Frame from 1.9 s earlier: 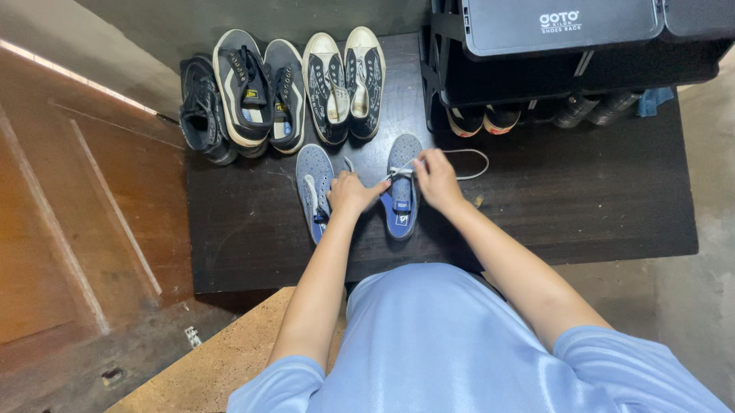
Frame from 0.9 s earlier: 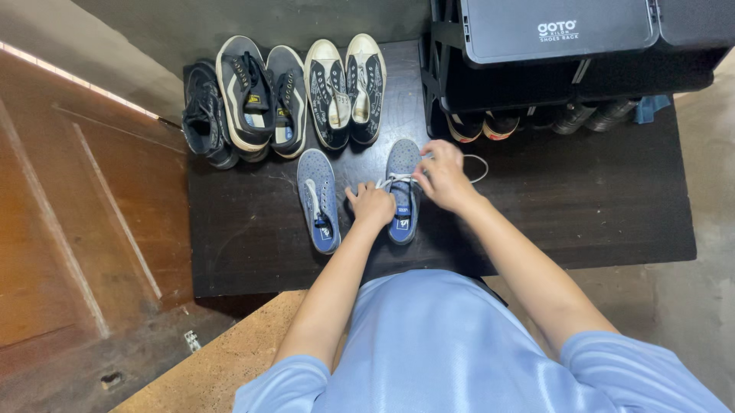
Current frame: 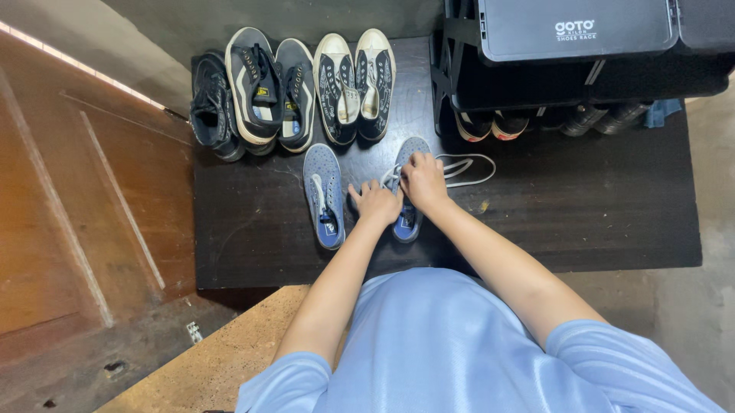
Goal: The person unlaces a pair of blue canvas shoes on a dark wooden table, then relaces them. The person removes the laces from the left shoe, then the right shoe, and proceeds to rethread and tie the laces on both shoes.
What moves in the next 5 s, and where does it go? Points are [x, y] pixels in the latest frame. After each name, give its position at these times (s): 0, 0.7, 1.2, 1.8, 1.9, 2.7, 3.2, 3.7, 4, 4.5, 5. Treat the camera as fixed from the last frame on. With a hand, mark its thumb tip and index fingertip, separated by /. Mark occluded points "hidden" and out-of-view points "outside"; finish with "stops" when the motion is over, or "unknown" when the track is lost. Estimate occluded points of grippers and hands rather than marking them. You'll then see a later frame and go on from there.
white shoelace: [450, 170] [431, 175] [439, 175] [465, 179] [466, 176] [432, 174] [433, 174] [423, 173] [431, 174] [409, 173] [407, 173]
left hand: [399, 193]/[385, 196] [399, 188]/[380, 183] [397, 188]/[378, 172] [409, 182]/[409, 175] [408, 183]/[408, 178] [398, 157]/[395, 157] [410, 184]/[406, 182] [397, 156]/[387, 148] [412, 173]/[409, 169] [376, 154]/[367, 156] [394, 174]/[392, 163]
right hand: [402, 181]/[404, 174] [449, 152]/[446, 157] [455, 144]/[465, 149] [413, 193]/[427, 186] [414, 194]/[429, 188] [417, 193]/[426, 189] [417, 192]/[427, 189] [419, 190]/[429, 190] [418, 190]/[428, 190] [422, 191]/[431, 185] [418, 191]/[419, 166]

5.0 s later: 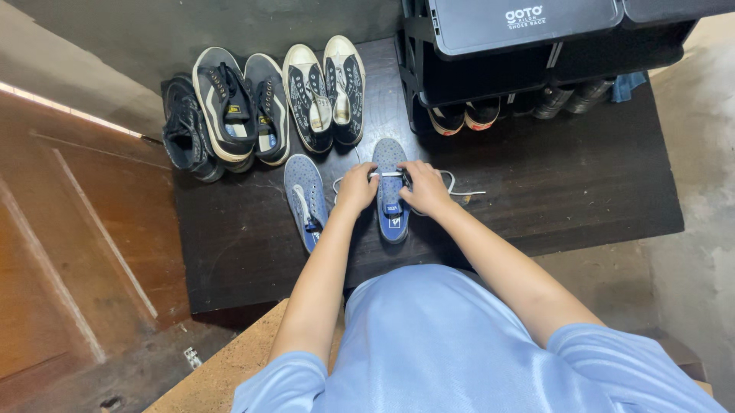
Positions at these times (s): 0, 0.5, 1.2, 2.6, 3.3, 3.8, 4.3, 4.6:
white shoelace: [390, 174] [396, 177] [399, 177] [401, 178] [350, 191] [348, 190] [379, 155] [391, 164]
left hand: [378, 176]/[375, 166] [388, 175]/[384, 166] [388, 171]/[383, 163] [392, 178]/[389, 170] [401, 177]/[393, 175] [402, 184]/[392, 170] [394, 152]/[396, 155] [390, 146]/[393, 146]
right hand: [403, 190]/[401, 166] [397, 187]/[406, 169] [403, 187]/[412, 174] [404, 187]/[419, 159] [405, 185]/[409, 170] [405, 184]/[410, 173] [405, 186]/[410, 167] [384, 183]/[386, 165]

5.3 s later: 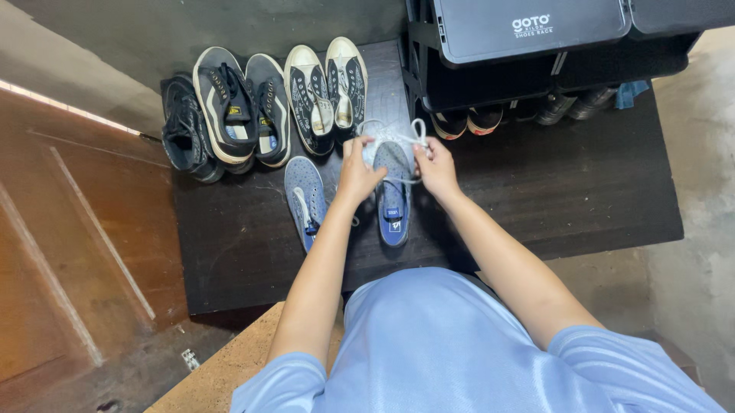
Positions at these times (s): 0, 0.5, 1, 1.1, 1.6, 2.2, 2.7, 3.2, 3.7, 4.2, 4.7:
white shoelace: [395, 140] [401, 150] [380, 174] [383, 175] [376, 182] [377, 179] [376, 178] [354, 187] [335, 189] [343, 175] [361, 204]
left hand: [382, 169]/[370, 142] [380, 177]/[375, 176] [367, 167]/[352, 155] [377, 178]/[366, 164] [357, 187]/[351, 182] [370, 183]/[365, 179] [377, 182]/[368, 175] [322, 168]/[322, 164] [380, 179]/[372, 177] [377, 182]/[364, 170] [383, 178]/[372, 178]
right hand: [412, 148]/[410, 147] [380, 194]/[381, 158] [381, 198]/[395, 158] [381, 200]/[397, 155] [383, 199]/[417, 148] [384, 200]/[412, 151] [382, 199]/[407, 152] [382, 199]/[416, 147] [382, 200]/[394, 157] [383, 200]/[398, 156] [380, 200]/[400, 153]

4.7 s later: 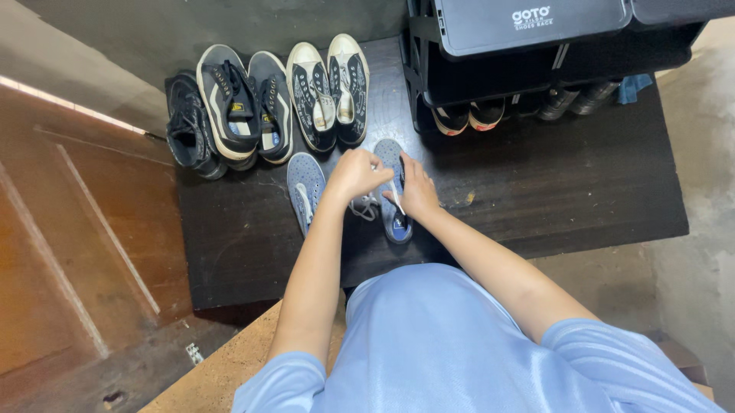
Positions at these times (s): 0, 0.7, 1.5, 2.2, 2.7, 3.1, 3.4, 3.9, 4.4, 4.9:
white shoelace: [366, 202] [365, 197] [371, 194] [372, 185] [374, 176] [384, 170] [380, 175] [370, 188] stops
left hand: [388, 176]/[377, 177] [369, 176]/[362, 170] [357, 178]/[357, 175] [377, 182]/[378, 174] [359, 187]/[349, 156] [396, 174]/[398, 158] [392, 179]/[393, 168] [385, 179]/[384, 173] [384, 177]/[385, 168] [381, 174]/[383, 165]
right hand: [385, 198]/[405, 152] [392, 167]/[386, 160] [402, 179]/[401, 174] [386, 181]/[385, 175] [410, 154]/[411, 149] [393, 170]/[395, 162] stops

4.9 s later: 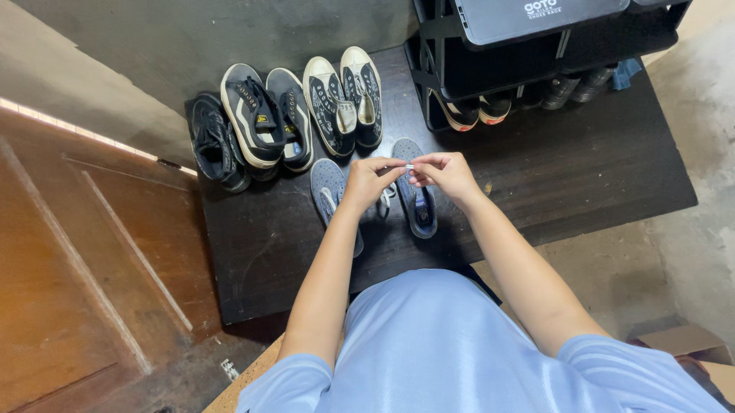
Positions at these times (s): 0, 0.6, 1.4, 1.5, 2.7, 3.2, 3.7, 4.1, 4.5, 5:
white shoelace: [390, 189] [391, 187] [407, 154] [412, 152] [421, 170] [442, 159] [468, 179] [455, 171] [447, 147] [434, 143]
left hand: [402, 170]/[403, 162] [401, 171]/[402, 167] [386, 168]/[382, 168] [385, 167]/[381, 165] [406, 177]/[406, 172] [401, 168]/[395, 175] [436, 173]/[435, 171] [409, 163]/[400, 177] [370, 151]/[364, 171] [450, 161]/[451, 126]
right hand: [418, 164]/[412, 162] [412, 170]/[406, 164] [458, 137]/[455, 132] [464, 137]/[462, 132] [433, 150]/[431, 142] [454, 138]/[463, 154] [429, 155]/[414, 158] [443, 163]/[441, 166] [459, 145]/[461, 151] [429, 149]/[435, 151]

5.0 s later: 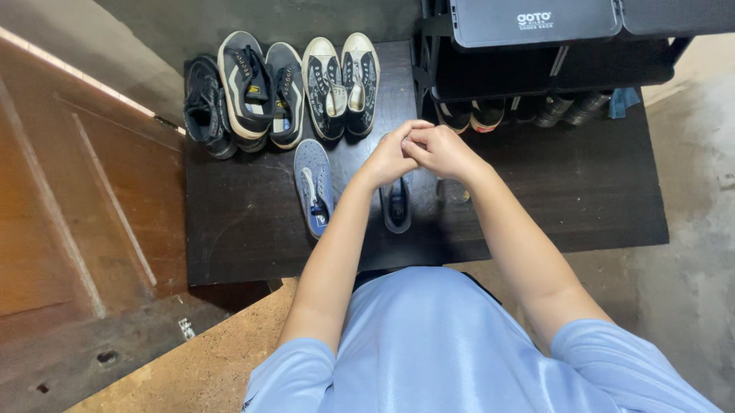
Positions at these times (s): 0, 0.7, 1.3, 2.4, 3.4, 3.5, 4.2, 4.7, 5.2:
white shoelace: [409, 141] [398, 134] [379, 126] [370, 145] [372, 153] [374, 155] [392, 152] [389, 158] [385, 160]
left hand: [423, 161]/[428, 127] [387, 119]/[386, 139] [375, 110]/[364, 124] [335, 125]/[340, 116] [333, 134]/[331, 128] [337, 145]/[335, 132] [392, 154]/[402, 148] [387, 137]/[392, 160] [379, 143]/[390, 161]
right hand: [402, 146]/[409, 150] [392, 171]/[390, 153] [383, 159]/[392, 173] [395, 164]/[408, 177] [400, 171]/[411, 181] [403, 169]/[412, 181] [403, 156]/[406, 171] [378, 196]/[375, 163] [383, 191]/[378, 156]

